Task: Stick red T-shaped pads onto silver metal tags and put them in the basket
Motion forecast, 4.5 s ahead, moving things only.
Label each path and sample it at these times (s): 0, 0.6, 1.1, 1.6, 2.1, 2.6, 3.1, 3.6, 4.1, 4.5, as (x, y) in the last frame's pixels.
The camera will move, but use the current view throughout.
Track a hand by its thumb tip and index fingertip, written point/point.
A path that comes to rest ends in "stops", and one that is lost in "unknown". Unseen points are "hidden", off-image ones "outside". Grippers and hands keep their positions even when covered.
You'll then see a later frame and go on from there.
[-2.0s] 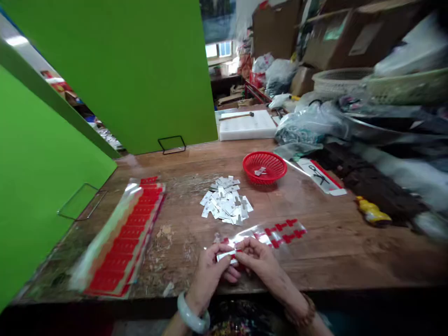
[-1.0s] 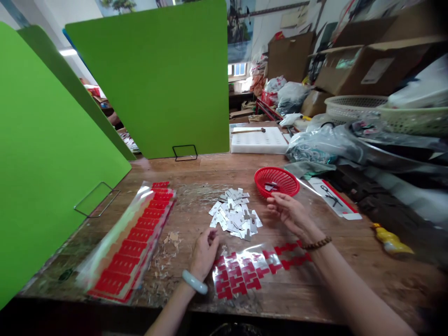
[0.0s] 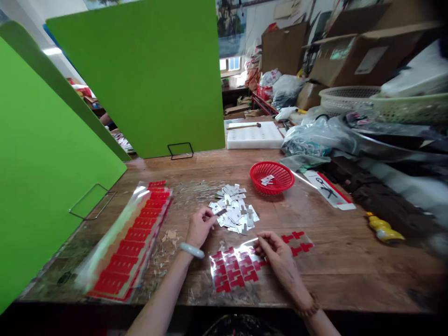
silver metal tag: (211, 218) (240, 254) (223, 251) (225, 252) (232, 251) stops
left hand: (216, 216)/(214, 218) (232, 245)/(238, 245) (229, 249)/(229, 249) (229, 251)/(228, 252) (236, 249)/(235, 251) stops
right hand: (259, 239)/(257, 240) (244, 252)/(244, 240) (254, 251)/(253, 250) (254, 257)/(247, 259) (253, 256)/(251, 263) (252, 262)/(246, 263) (252, 256)/(247, 253) (252, 260)/(248, 265) (250, 264)/(249, 267) (250, 266)/(249, 272)

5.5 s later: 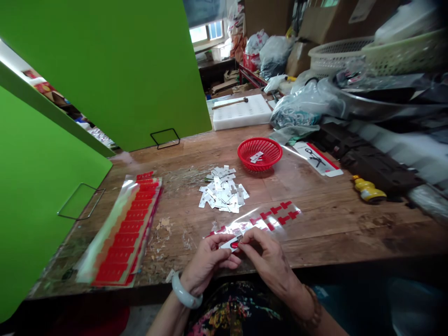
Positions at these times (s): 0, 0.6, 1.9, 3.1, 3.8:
left hand: (237, 250)/(237, 239) (240, 249)/(238, 239) (238, 247)/(238, 240) (231, 239)/(230, 234) (234, 241)/(233, 236)
right hand: (245, 243)/(244, 248) (245, 244)/(244, 250) (242, 244)/(242, 249) (239, 237)/(231, 237) (242, 234)/(236, 226)

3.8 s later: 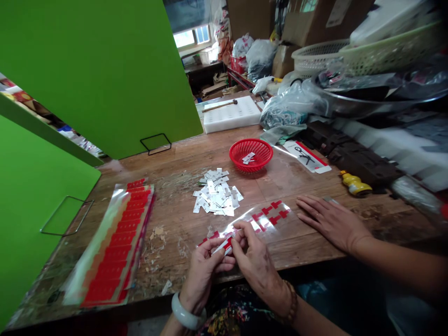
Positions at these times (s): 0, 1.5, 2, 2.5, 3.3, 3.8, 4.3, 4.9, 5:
silver metal tag: (224, 245) (222, 247) (220, 253) (221, 252) (223, 241) (245, 158) hidden hidden hidden
clear sheet of red T-shaped pads: (245, 228) (245, 228) (245, 228) (245, 228) (245, 228) (241, 238) (243, 241) stops
left hand: (229, 246)/(229, 240) (224, 249)/(222, 242) (224, 251)/(227, 246) (224, 249)/(226, 245) (220, 239)/(218, 229) (220, 256)/(219, 238) (201, 254)/(212, 239) (210, 256)/(211, 238) (211, 256)/(212, 238)

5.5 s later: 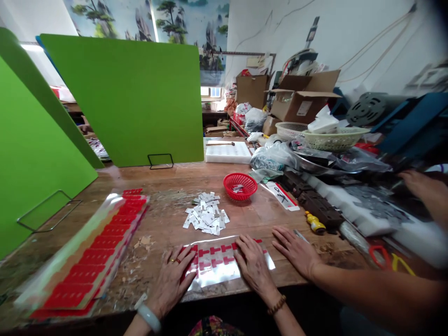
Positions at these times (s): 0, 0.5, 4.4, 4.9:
right hand: (251, 247)/(246, 240) (238, 253)/(235, 240) (280, 251)/(280, 244) (212, 215)/(217, 203)

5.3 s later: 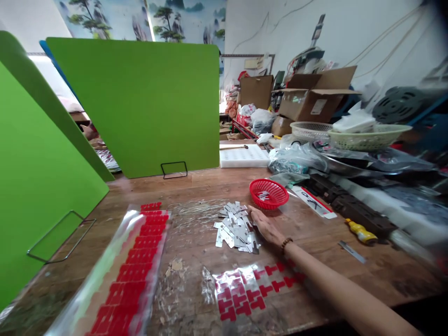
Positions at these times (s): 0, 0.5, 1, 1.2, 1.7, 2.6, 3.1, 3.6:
pile of silver metal tags: (237, 228) (237, 230) (219, 235) (215, 235) (218, 231) stops
red plastic basket: (269, 194) (269, 194) (269, 194) (269, 194) (269, 194) (252, 191) (232, 191) (232, 191)
right hand: (251, 216)/(246, 208) (239, 221)/(240, 210) (219, 225)/(221, 212) (216, 221)/(220, 210) (274, 262)/(274, 244) (251, 200)/(255, 199) (268, 210)/(271, 200) (300, 221)/(304, 216)

